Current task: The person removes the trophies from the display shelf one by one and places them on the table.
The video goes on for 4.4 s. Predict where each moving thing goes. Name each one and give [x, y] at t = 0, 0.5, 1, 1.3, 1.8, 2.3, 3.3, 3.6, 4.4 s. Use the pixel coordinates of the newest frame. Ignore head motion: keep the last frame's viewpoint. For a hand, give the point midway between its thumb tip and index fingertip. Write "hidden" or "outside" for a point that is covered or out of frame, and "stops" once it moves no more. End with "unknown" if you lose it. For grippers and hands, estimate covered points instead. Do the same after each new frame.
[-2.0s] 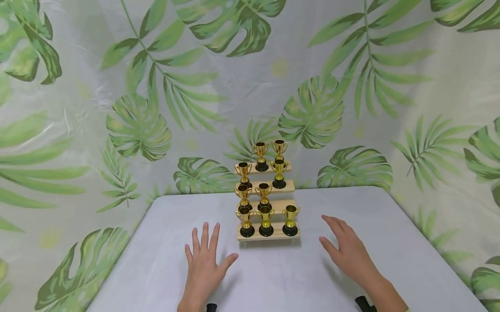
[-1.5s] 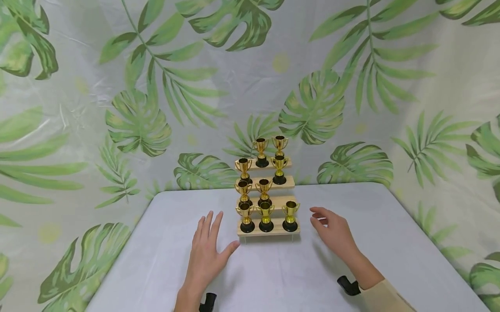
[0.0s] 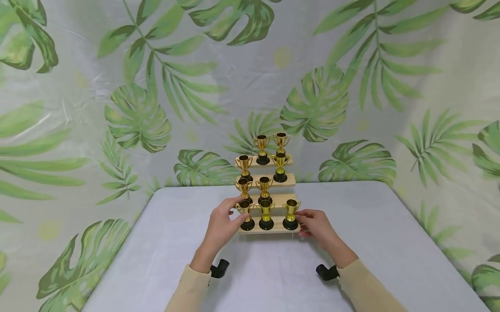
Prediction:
small gold trophy with black base: [246, 216] [246, 216] [246, 216] [244, 215] [239, 213] [233, 210] [219, 205] stops
left hand: [250, 205] [252, 203] [252, 203] [250, 202] [245, 201] [238, 197] [225, 194] stops

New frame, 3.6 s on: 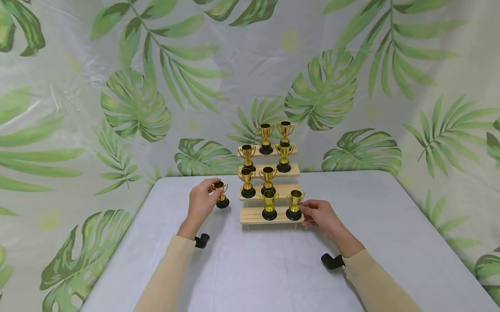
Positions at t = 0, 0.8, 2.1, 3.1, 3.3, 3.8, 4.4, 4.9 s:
left hand: [227, 184] [227, 185] [226, 187] [218, 182] [218, 183] [225, 187] [240, 195] [256, 196]

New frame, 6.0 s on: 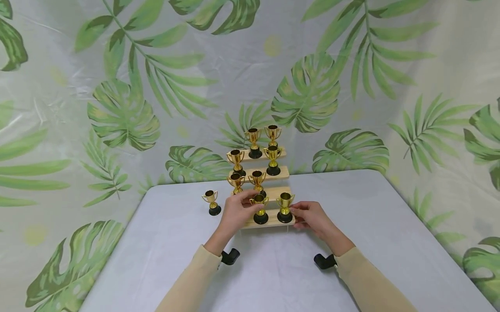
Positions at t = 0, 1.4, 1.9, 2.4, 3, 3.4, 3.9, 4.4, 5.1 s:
small gold trophy with black base: [260, 210] [254, 208] [248, 209] [239, 210] [226, 210] [219, 211] [212, 212] stops
left hand: [266, 198] [259, 197] [254, 198] [245, 199] [231, 199] [224, 200] [217, 201] stops

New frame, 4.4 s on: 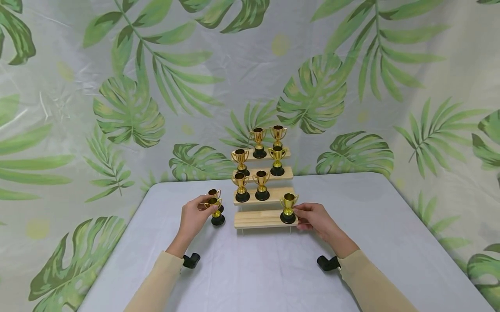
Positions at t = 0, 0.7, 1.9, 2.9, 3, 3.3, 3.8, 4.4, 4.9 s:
left hand: [220, 200] [221, 200] [220, 202] [221, 202] [221, 202] [221, 201] [217, 198] [220, 198] [231, 201]

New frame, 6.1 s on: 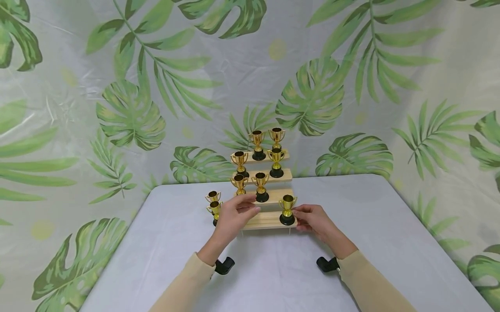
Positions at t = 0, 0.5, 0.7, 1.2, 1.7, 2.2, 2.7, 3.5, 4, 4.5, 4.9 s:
small gold trophy with black base: [287, 210] [287, 210] [287, 210] [287, 210] [288, 210] [288, 210] [287, 210] [284, 211] [273, 215] [253, 220] [238, 220]
left hand: [261, 202] [277, 199] [282, 198] [292, 197] [295, 198] [295, 199] [295, 199] [291, 200] [281, 202] [261, 208] [246, 209]

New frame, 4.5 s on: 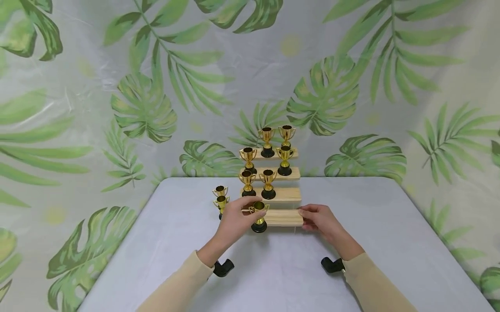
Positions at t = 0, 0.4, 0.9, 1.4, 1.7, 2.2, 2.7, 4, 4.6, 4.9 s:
small gold trophy with black base: [259, 217] [244, 216] [235, 218] [229, 221] stops
left hand: [268, 205] [252, 205] [243, 207] [237, 210] [235, 210] [234, 209] [234, 209] [233, 209] [232, 207] [232, 201]

